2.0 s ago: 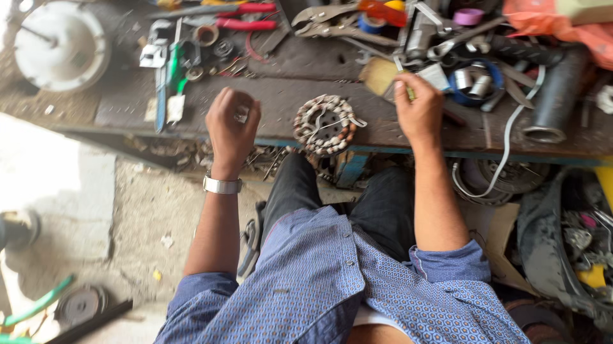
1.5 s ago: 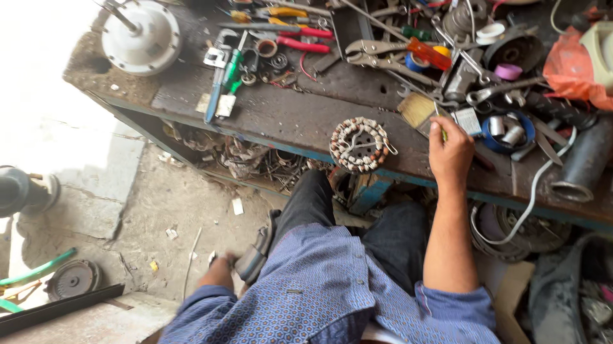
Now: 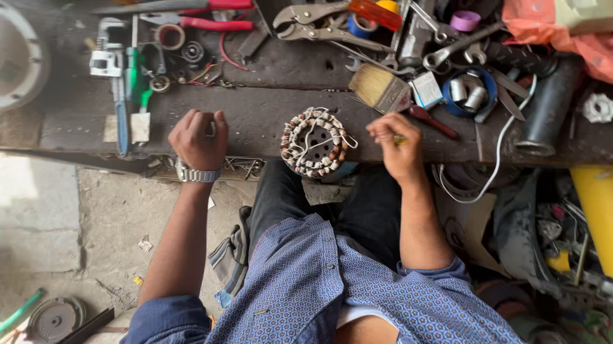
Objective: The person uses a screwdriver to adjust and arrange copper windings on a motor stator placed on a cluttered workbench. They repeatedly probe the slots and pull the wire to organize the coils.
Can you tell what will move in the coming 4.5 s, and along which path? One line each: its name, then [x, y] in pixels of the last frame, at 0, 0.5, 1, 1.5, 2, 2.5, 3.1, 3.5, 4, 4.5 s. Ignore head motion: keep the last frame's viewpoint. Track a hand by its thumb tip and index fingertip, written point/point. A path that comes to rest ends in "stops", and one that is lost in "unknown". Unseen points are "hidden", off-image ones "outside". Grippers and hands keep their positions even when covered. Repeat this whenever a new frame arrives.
yellow-handled screwdriver: [398, 140] [390, 178] [401, 120] outside [356, 153] [387, 157] [388, 148] [384, 153] [398, 148] [368, 175]
white binding string: [321, 143] [321, 143] [366, 145] [291, 205] stops
left hand: [219, 111]/[215, 123] [252, 126]/[247, 135] [235, 136]/[231, 148] [238, 125]/[230, 138] [237, 125]/[229, 136] [239, 121]/[230, 133] [236, 122]/[230, 131] [236, 122]/[230, 133] [237, 123]/[229, 136] [238, 125]/[229, 138]
right hand: [376, 124]/[371, 128] [378, 177]/[383, 171] [386, 124]/[384, 127] outside [348, 165]/[343, 139] [377, 151]/[380, 134] [382, 153]/[391, 135] [378, 153]/[382, 143] [393, 149]/[400, 137] [363, 171]/[367, 160]

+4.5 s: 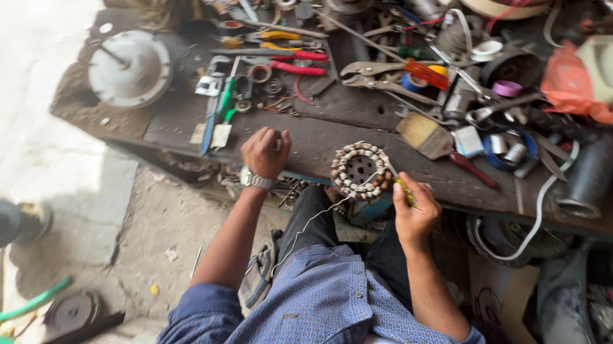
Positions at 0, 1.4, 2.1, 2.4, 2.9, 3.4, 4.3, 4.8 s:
yellow-handled screwdriver: [402, 186] [411, 192] [411, 189] [413, 191] [409, 192] [412, 191] [404, 193] [371, 207]
right hand: [397, 183]/[402, 173] [410, 187]/[412, 183] [405, 191]/[409, 181] [407, 190]/[410, 182] [402, 191]/[407, 183] [405, 190]/[409, 182] [397, 191]/[403, 182] [361, 205]/[366, 194]

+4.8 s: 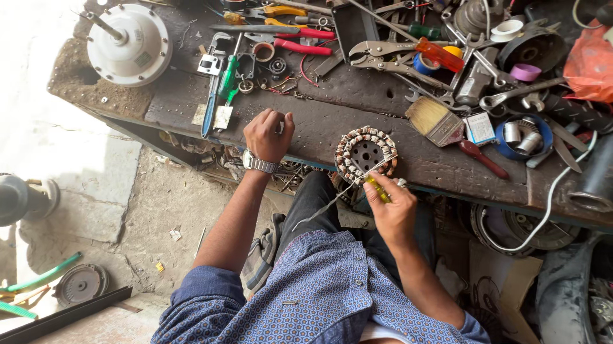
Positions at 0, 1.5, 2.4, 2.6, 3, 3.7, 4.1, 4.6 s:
yellow-handled screwdriver: [374, 186] [340, 233] [389, 212] [411, 202] [445, 158] [427, 153] [428, 151] [424, 154]
white binding string: [337, 198] [351, 184] [274, 152] [339, 155] stops
left hand: [289, 113]/[280, 125] [352, 208]/[343, 201] [78, 160]/[105, 165] [86, 165]/[67, 167] [257, 113]/[227, 91] [285, 95]/[278, 98] stops
right hand: [364, 184]/[370, 173] [335, 239]/[333, 224] [384, 213]/[386, 201] [406, 205]/[412, 197] [455, 159]/[457, 159] [428, 144]/[429, 153] [427, 142]/[427, 150] [423, 147]/[423, 152]

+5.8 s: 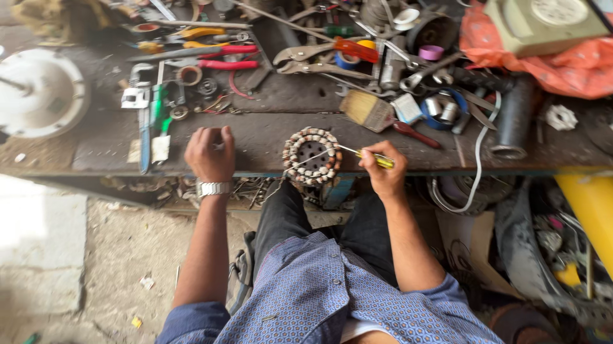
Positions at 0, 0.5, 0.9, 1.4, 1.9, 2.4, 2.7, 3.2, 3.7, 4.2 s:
yellow-handled screwdriver: [370, 157] [368, 158] [377, 162] [374, 154] [372, 157] [372, 163] [374, 163] [377, 157] [382, 168] [392, 163]
copper-wound motor stator: [312, 156] [312, 156] [312, 156] [312, 156] [312, 156] [312, 156] [312, 156] [312, 156] [312, 156] [313, 173]
left hand: [225, 127]/[221, 136] [225, 130]/[223, 137] [233, 135]/[227, 144] [231, 136]/[227, 144] [235, 137]/[230, 146] [229, 139]/[224, 147] [260, 126]/[248, 128] [299, 68]/[288, 72] [304, 100]/[295, 95] [328, 166]/[336, 156]
right hand: [365, 151]/[366, 153] [362, 152]/[365, 153] [371, 154]/[373, 156] [371, 156]/[375, 155] [369, 156]/[373, 157] [363, 158]/[368, 156] [367, 154]/[371, 159] [371, 148]/[375, 153] [390, 164]/[382, 159] [382, 169]/[389, 155]

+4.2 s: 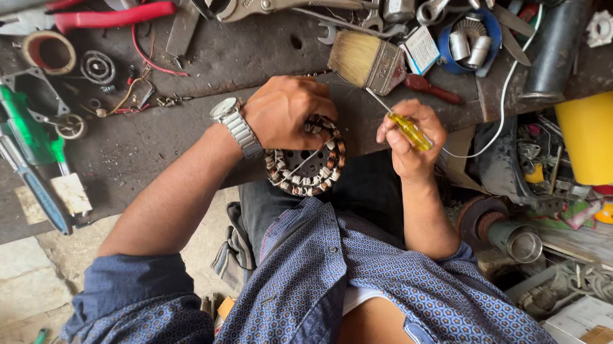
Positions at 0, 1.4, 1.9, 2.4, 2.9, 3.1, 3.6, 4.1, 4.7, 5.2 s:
yellow-handled screwdriver: [402, 123] [368, 128] [373, 128] [372, 115] [377, 114] [373, 115] [377, 110] stops
copper-wound motor stator: [306, 156] [302, 137] stops
left hand: [322, 138]/[328, 121] [283, 38]/[277, 34] [300, 50]/[291, 40] [301, 48]/[291, 38] [301, 52]/[292, 47] [302, 50]/[293, 46] [298, 54]/[287, 50] [299, 52]/[290, 45] stops
right hand: [391, 133]/[398, 111] [345, 119]/[351, 114] [348, 119]/[352, 115] [349, 113]/[348, 109] [355, 111]/[354, 107] [350, 111]/[349, 108] stops

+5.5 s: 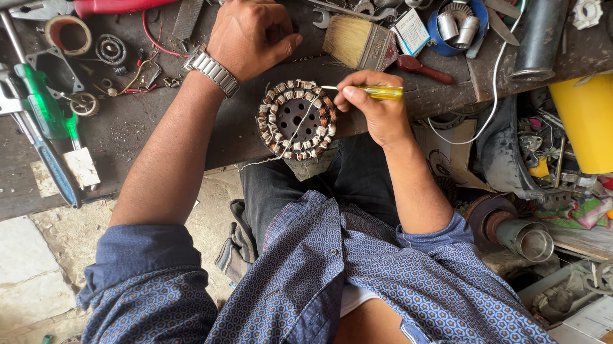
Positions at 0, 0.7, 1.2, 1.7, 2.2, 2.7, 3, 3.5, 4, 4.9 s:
yellow-handled screwdriver: [368, 92] [365, 92] [366, 93] [367, 92] [366, 93] [364, 94] [364, 94] [368, 93] [365, 96] [358, 105]
left hand: [294, 39]/[286, 34] [297, 37]/[285, 34] [294, 37]/[285, 32] [293, 38]/[283, 33] [294, 39]/[284, 32] [297, 39]/[285, 33] [296, 40]/[285, 34] [295, 41]/[285, 33] [295, 41]/[287, 35] [307, 48]/[297, 45]
right hand: [346, 90]/[342, 89] [345, 91]/[339, 89] [345, 91]/[340, 92] [347, 90]/[342, 89] [346, 91]/[340, 89] [342, 93]/[338, 91] [343, 93]/[338, 90] [347, 92]/[341, 91] [343, 96]/[339, 92] [334, 105]/[330, 100]

